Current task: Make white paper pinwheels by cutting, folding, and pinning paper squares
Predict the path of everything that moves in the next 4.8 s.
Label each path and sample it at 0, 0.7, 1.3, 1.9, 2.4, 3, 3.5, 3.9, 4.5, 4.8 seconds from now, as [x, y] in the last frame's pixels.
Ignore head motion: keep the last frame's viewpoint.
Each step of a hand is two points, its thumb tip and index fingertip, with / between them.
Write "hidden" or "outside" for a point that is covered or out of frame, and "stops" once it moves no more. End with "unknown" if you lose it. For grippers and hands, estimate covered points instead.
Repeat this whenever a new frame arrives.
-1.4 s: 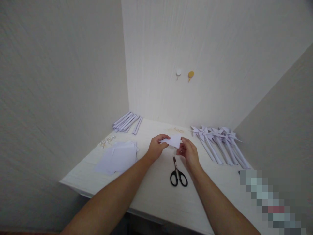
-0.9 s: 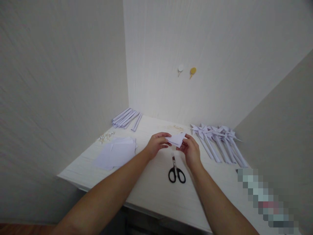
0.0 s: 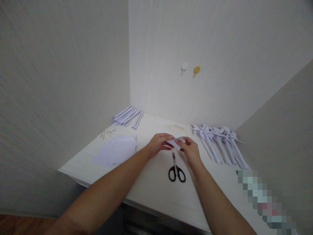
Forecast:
creased white paper square: [177, 143] [174, 140] [173, 140] [175, 140] [176, 142] [176, 141] [174, 143] [171, 144] [171, 138] [168, 144]
left hand: [175, 136]/[174, 140] [170, 141]/[171, 138] [170, 140]/[171, 141] [172, 140]/[169, 145] [173, 140]/[176, 139] [171, 142]/[171, 138] [167, 139]/[170, 136] [164, 138]/[168, 136] [164, 135]/[163, 131] [166, 139]/[166, 137]

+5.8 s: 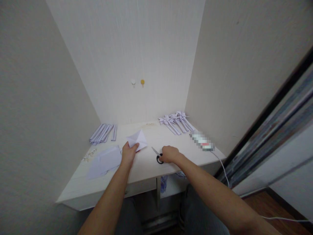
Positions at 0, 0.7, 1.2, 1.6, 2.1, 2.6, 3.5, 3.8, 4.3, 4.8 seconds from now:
creased white paper square: [137, 140] [129, 122] [125, 90] [119, 92] [119, 90] [120, 90] [122, 91] stops
black-handled scissors: [158, 155] [162, 153] [153, 106] [148, 114] [148, 114] [147, 115] stops
left hand: [139, 143]/[137, 141] [130, 126]/[128, 122] [122, 93]/[122, 95] [117, 95]/[113, 95] [118, 92]/[116, 92] [118, 92]/[117, 93] [120, 93]/[118, 93] stops
right hand: [159, 155]/[160, 151] [160, 156]/[160, 155] [148, 107]/[150, 112] [142, 114]/[148, 118] [143, 117]/[148, 120] [142, 117]/[147, 120] [142, 114]/[148, 119] [142, 113]/[148, 119] stops

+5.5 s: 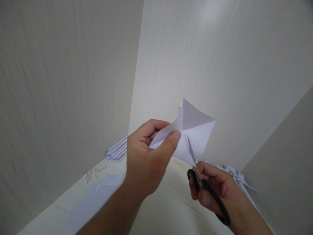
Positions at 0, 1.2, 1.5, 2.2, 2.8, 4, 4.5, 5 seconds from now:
creased white paper square: [184, 131] [183, 131] [183, 131] [193, 164] [203, 143] [183, 125] stops
black-handled scissors: [198, 174] [199, 173] [198, 176] [246, 164] [245, 154] [200, 173] [200, 172] [201, 171]
left hand: [180, 133]/[174, 134] [179, 132]/[173, 133] [179, 131]/[172, 132] [193, 162]/[192, 151] [195, 148]/[189, 158] [178, 130]/[176, 141] stops
right hand: [200, 195]/[195, 190] [192, 187]/[203, 191] [188, 192]/[200, 191] [208, 166]/[222, 161] [210, 154]/[225, 160] [189, 190]/[194, 183] [189, 191]/[199, 185] [188, 183]/[206, 186]

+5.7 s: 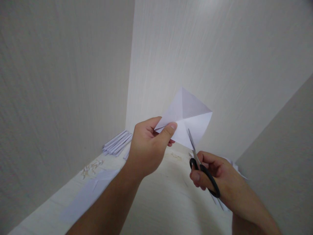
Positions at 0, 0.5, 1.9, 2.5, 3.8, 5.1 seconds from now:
creased white paper square: [183, 119] [186, 121] [187, 141] [196, 140] [178, 122] [178, 122]
black-handled scissors: [197, 161] [197, 160] [258, 147] [242, 146] [191, 166] [195, 165]
left hand: [180, 123]/[174, 136] [180, 124]/[175, 137] [181, 142]/[174, 151] [197, 152]/[192, 149] [174, 126]/[167, 140] [175, 126]/[167, 139]
right hand: [183, 177]/[197, 174] [183, 174]/[198, 174] [220, 148]/[228, 143] [210, 143]/[221, 145] [181, 179]/[192, 178] [183, 182]/[201, 178]

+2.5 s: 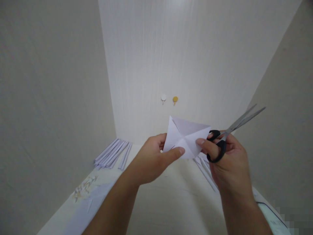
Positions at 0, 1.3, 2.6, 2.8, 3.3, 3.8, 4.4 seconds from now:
creased white paper square: [185, 137] [163, 123] [163, 124] [163, 123] [163, 123] [167, 126] [167, 125]
black-handled scissors: [225, 134] [185, 163] [187, 162] stops
left hand: [187, 149]/[182, 147] [160, 128]/[156, 144] [161, 128]/[156, 143] [161, 128]/[156, 145] [161, 127]/[156, 143] [163, 131]/[158, 145] [165, 130]/[160, 145]
right hand: [198, 137]/[208, 137] [177, 179]/[188, 175] [178, 182]/[195, 173] [179, 181]/[196, 171] [179, 183]/[198, 173] [178, 182]/[194, 171] [178, 180]/[196, 171]

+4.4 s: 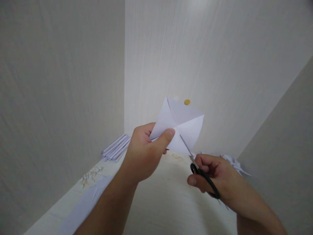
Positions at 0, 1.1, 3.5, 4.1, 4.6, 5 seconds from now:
creased white paper square: [178, 125] [161, 134] [157, 182] [165, 166] [163, 164] [163, 163]
black-handled scissors: [196, 164] [200, 201] [181, 204] [183, 193] [188, 190] [183, 191]
left hand: [174, 130]/[168, 144] [159, 138]/[153, 150] [156, 186]/[154, 181] [163, 170]/[164, 175] [162, 168]/[161, 172] [161, 167]/[161, 171]
right hand: [182, 184]/[203, 178] [183, 213]/[202, 204] [177, 202]/[182, 206] [173, 191]/[185, 203] [177, 190]/[189, 193] [175, 193]/[187, 198]

